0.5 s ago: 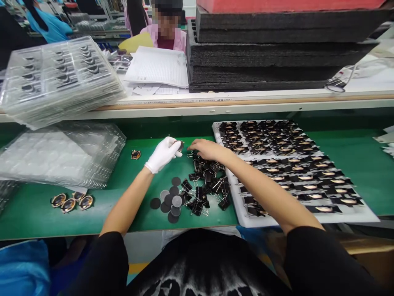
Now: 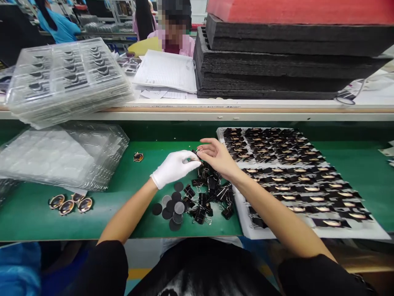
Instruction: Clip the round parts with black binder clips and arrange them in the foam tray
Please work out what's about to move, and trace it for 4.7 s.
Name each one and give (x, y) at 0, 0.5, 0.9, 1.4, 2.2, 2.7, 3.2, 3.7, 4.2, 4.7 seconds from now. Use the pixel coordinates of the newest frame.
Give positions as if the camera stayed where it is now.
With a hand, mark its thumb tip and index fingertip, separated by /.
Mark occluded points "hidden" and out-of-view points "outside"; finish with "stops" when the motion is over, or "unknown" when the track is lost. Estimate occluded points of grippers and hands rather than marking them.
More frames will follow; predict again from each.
gold round watch case: (190, 159) (212, 175) (206, 166) (202, 170) (228, 172) (218, 182) (214, 190) (222, 190) (234, 185) (237, 187)
black round disc: hidden hidden hidden (200, 172) (225, 172) (215, 183) (210, 191) (220, 192) (231, 187) (233, 190)
black binder clip: (198, 154) (212, 166) (210, 171) (208, 170) (235, 172) (225, 181) (222, 187) (232, 188) (242, 182) (241, 186)
black binder clip: hidden hidden hidden hidden (200, 183) (203, 171) (214, 176) (211, 175) (217, 183) (226, 190)
left hand: (200, 163)/(199, 166) (212, 177)/(213, 179) (208, 168)/(204, 169) (205, 174)/(203, 174) (203, 186)/(198, 181) (202, 165)/(197, 172) (209, 178)/(195, 184) (207, 180)/(195, 183) (211, 187)/(200, 193) (216, 192)/(202, 197)
right hand: (198, 152)/(199, 147) (221, 162)/(217, 156) (225, 164)/(221, 160) (220, 166)/(219, 163) (232, 172)/(230, 169) (221, 183)/(215, 176) (216, 193)/(214, 183) (225, 193)/(222, 183) (236, 187)/(232, 179) (235, 192)/(232, 183)

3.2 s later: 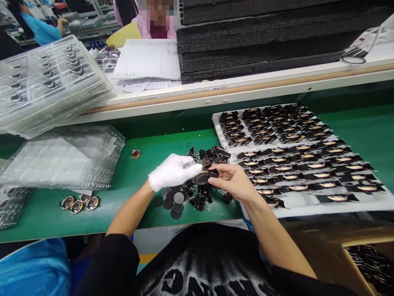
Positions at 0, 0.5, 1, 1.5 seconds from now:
gold round watch case: (202, 178) (210, 178) (222, 171) (225, 172)
black round disc: (202, 179) (211, 179) (222, 173) (225, 176)
black binder clip: (213, 173) (222, 174) (233, 166) (233, 170)
black binder clip: (205, 164) (202, 163) (209, 171) (219, 176)
left hand: (200, 166)/(187, 174) (198, 169)/(188, 173) (203, 175)/(192, 182) (208, 179)/(195, 185)
right hand: (207, 180)/(206, 171) (216, 179)/(213, 170) (227, 172)/(224, 165) (226, 177)/(224, 168)

